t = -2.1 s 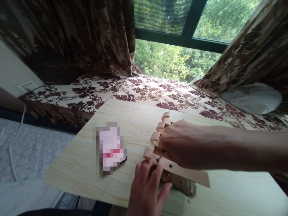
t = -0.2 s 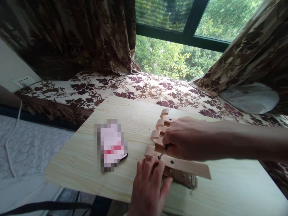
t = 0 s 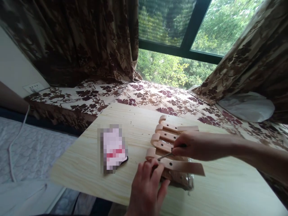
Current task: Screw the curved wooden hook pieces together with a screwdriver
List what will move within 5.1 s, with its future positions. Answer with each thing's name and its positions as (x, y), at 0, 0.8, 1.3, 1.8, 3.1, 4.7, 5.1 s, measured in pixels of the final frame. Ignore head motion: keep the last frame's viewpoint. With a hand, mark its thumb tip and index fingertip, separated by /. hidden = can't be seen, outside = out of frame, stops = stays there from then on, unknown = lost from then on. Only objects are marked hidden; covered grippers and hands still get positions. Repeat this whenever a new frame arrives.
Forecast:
black-handled screwdriver: (173, 152) (195, 150) (196, 157) hidden (195, 124) (198, 129) (200, 152)
wooden rack with four curved hooks: (173, 153) (177, 150) (173, 150) hidden (173, 145) (176, 152) (180, 152)
left hand: (163, 177)/(164, 164) (159, 144)/(154, 137) (156, 148)/(154, 142) unknown
right hand: (174, 148)/(183, 157) (198, 154)/(189, 149) (200, 159)/(192, 151) unknown

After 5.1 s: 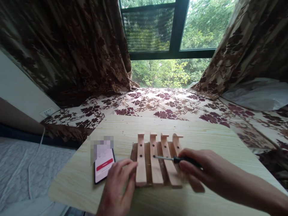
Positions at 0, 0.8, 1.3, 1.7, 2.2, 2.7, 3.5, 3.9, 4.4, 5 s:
black-handled screwdriver: (178, 160) (187, 178) (167, 176) (154, 173) hidden hidden hidden hidden (152, 171) hidden
wooden rack with four curved hooks: (160, 161) (158, 164) (152, 156) (149, 154) (148, 154) (148, 155) (148, 154) stops
left hand: (131, 177)/(136, 167) (152, 200)/(155, 189) (142, 184)/(147, 178) (136, 178)/(135, 163) (136, 177)/(137, 169) (135, 176)/(137, 170) (137, 176)/(142, 170) (135, 177)/(141, 170) (140, 177)/(142, 171) (138, 174)/(141, 169)
right hand: (183, 163)/(185, 171) (192, 179)/(195, 191) (169, 174)/(173, 187) (167, 175)/(166, 185) (156, 178)/(158, 185) (159, 186)/(165, 192) (159, 187)/(167, 197) (154, 183)/(157, 191) (158, 171)/(161, 179) (154, 176)/(161, 182)

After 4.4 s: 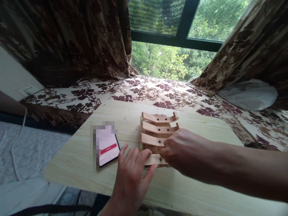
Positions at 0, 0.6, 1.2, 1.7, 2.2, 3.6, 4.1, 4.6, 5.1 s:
black-handled screwdriver: (163, 155) hidden hidden (168, 152) hidden hidden hidden (168, 151) hidden
right hand: (170, 155)/(173, 163) (168, 159)/(175, 165) (170, 160)/(171, 163) (174, 152)/(180, 159) (170, 155)/(173, 160) (169, 160)/(171, 165) (167, 159)/(171, 163) (171, 150)/(175, 153) (175, 160)/(175, 164)

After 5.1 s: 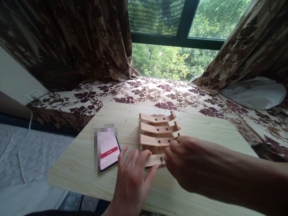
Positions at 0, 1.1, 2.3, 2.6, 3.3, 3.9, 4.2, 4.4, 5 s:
black-handled screwdriver: hidden (169, 156) (170, 154) hidden hidden (169, 154) (169, 150) (169, 148) (189, 156)
left hand: (152, 161)/(152, 156) (152, 162)/(151, 156) (152, 161)/(152, 156) (151, 161)/(151, 155) (151, 160)/(151, 154) (151, 161)/(150, 155) (151, 161)/(151, 156) (150, 161)/(150, 155) (155, 160)/(160, 157)
right hand: (178, 165)/(179, 168) (173, 154)/(174, 159) (176, 151)/(180, 159) (171, 159)/(177, 168) (172, 157)/(176, 164) (175, 152)/(173, 157) (166, 161)/(171, 168) (169, 146)/(174, 153) (189, 158)/(187, 159)

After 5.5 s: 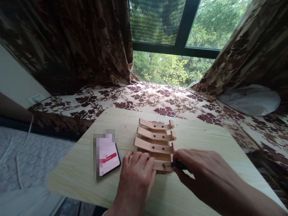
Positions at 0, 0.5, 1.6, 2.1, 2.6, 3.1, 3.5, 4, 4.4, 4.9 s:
black-handled screwdriver: (177, 164) (170, 164) hidden hidden (171, 163) (163, 167) (161, 166) (158, 164) stops
left hand: (150, 167)/(156, 161) (146, 165)/(149, 161) (142, 165)/(147, 160) (141, 166)/(145, 158) (142, 166)/(146, 160) (146, 167)/(147, 163) (145, 168)/(148, 164) stops
right hand: (181, 164)/(178, 169) (176, 167)/(176, 175) (176, 165)/(173, 167) (175, 163)/(174, 166) (179, 164)/(179, 170) (168, 167)/(166, 172) (160, 164)/(157, 167) (162, 163)/(164, 170) (162, 164)/(166, 171) (161, 166)/(164, 170)

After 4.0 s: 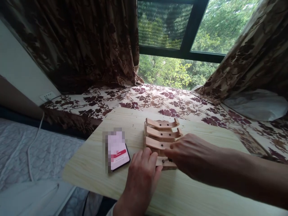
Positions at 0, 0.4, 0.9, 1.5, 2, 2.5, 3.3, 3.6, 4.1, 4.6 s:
black-handled screwdriver: (170, 158) (168, 158) (169, 158) (170, 158) (171, 155) (170, 158) (170, 156) (170, 156) (171, 154) (186, 154)
left hand: (154, 165)/(158, 161) (155, 164)/(159, 159) (154, 163)/(159, 159) (152, 163)/(155, 154) stops
right hand: (174, 157)/(176, 164) (173, 159)/(177, 165) (172, 160)/(176, 165) (178, 160)/(178, 164) (175, 154)/(177, 158) (176, 161)/(180, 166) (173, 155)/(177, 162) (177, 154)/(175, 158) (176, 155)/(181, 163) (192, 152)/(192, 160)

